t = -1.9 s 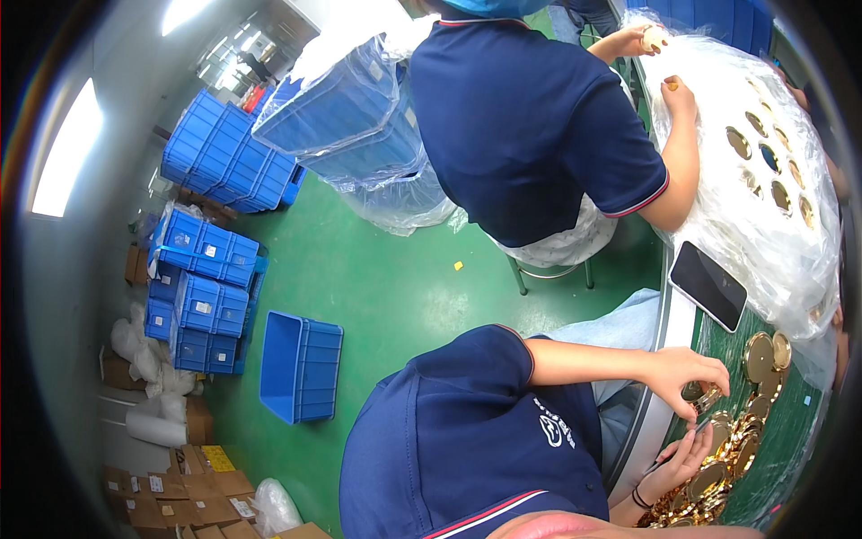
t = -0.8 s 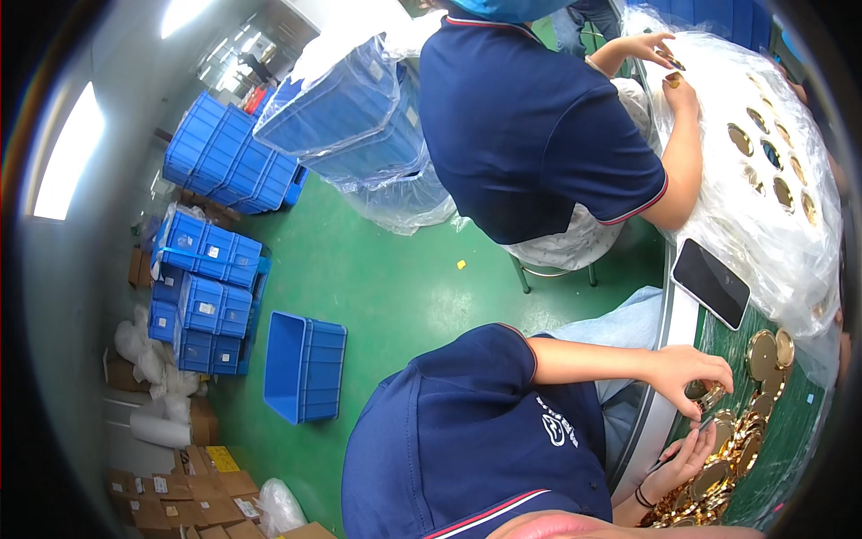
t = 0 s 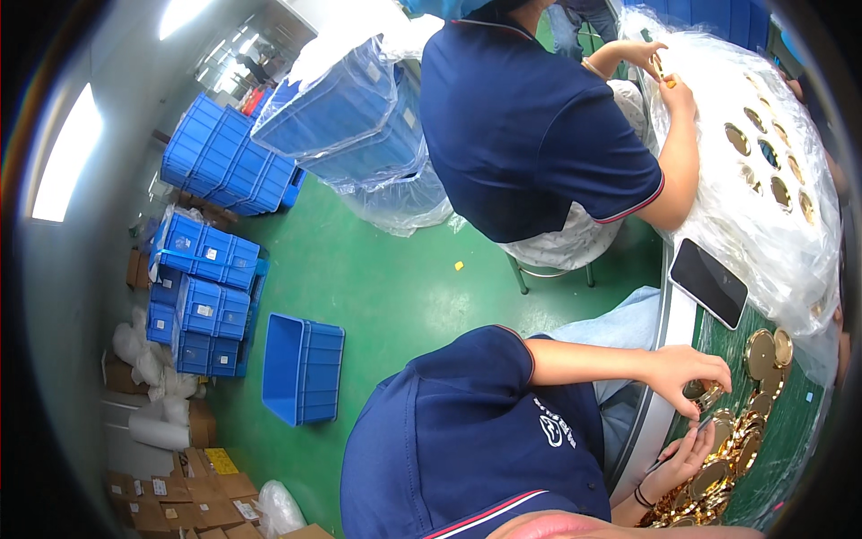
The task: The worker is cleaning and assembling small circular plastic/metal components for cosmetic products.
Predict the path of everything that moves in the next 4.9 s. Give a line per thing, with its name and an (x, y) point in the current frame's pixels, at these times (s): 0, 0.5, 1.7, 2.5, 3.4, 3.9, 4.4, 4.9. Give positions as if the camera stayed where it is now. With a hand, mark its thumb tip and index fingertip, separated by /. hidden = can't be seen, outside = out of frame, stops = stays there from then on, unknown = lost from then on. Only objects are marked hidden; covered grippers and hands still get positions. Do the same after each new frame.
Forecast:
slim metal blade tool: (688, 439) (688, 439) (684, 429) (678, 423) (685, 416) (685, 407) stops
left hand: (688, 420)/(722, 390) (687, 420)/(722, 390) (681, 415)/(718, 388) (669, 416)/(708, 389) (667, 406)/(717, 377) stops
right hand: (695, 432)/(710, 419) (695, 433)/(710, 420) (683, 429)/(697, 417) (676, 427)/(689, 413) (676, 422)/(691, 409) stops

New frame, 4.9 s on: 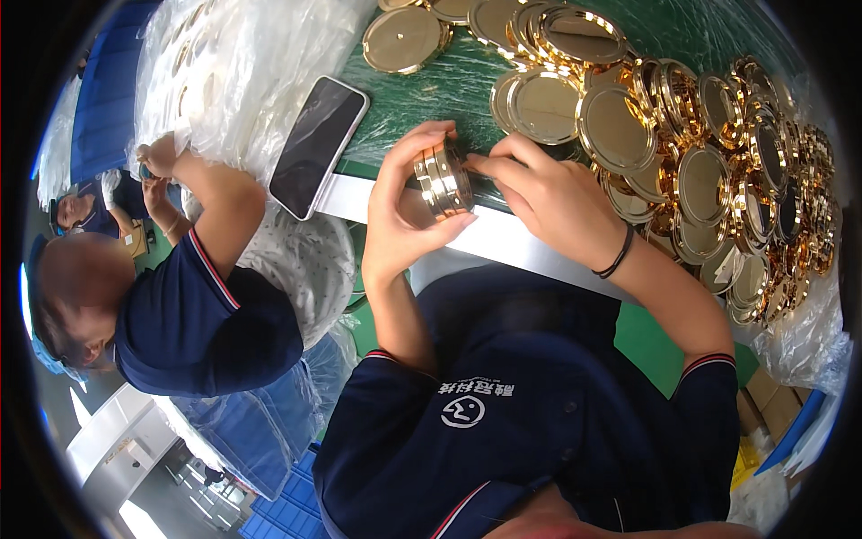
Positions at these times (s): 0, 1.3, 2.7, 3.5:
stack of round gold lids: (443, 181) (443, 181) (455, 159) (452, 158)
slim metal blade tool: (480, 171) (481, 169) (520, 158) (534, 201)
left hand: (474, 222)/(439, 134) (475, 222)/(441, 136) (491, 201)/(460, 124) (490, 188)/(443, 121)
right hand: (508, 189)/(482, 164) (505, 186)/(483, 165) (519, 168)/(494, 139) (525, 199)/(496, 162)

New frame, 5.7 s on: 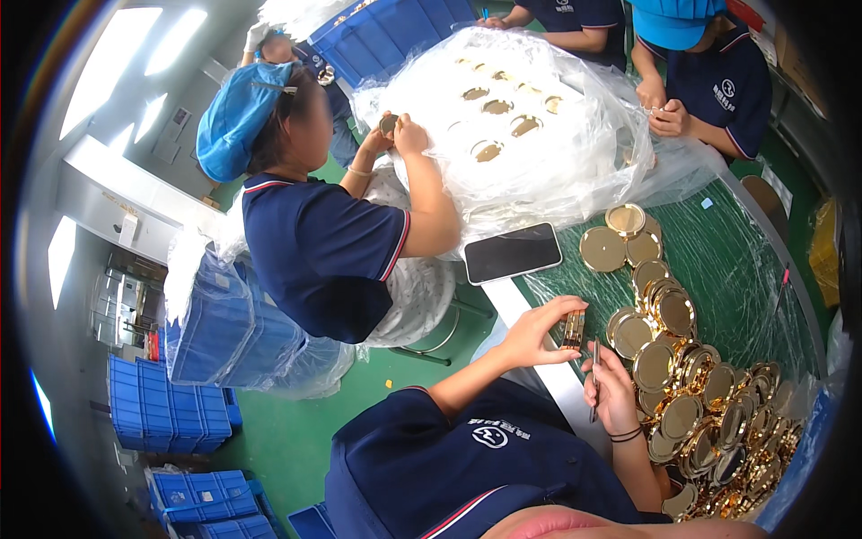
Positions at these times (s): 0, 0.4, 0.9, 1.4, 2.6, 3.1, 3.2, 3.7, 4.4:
slim metal blade tool: (594, 380) (596, 378) (644, 204) (652, 53) outside (710, 348) (728, 367) (755, 306) (612, 340)
right hand: (597, 367)/(589, 345) (599, 366)/(593, 341) (638, 281)/(605, 155) (796, 140)/(701, 62) unknown

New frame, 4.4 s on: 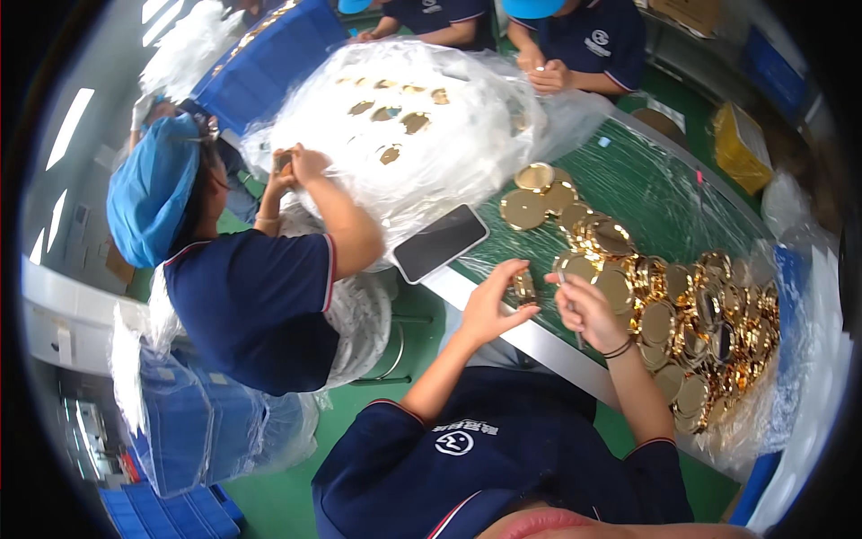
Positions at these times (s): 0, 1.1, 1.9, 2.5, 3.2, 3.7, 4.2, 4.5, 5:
slim metal blade tool: (564, 286) (551, 313) (549, 301) (544, 305) (554, 318) stops
right hand: (566, 285)/(547, 278) (543, 318)/(542, 300) (546, 306)/(548, 292) (543, 315)/(546, 300) stops

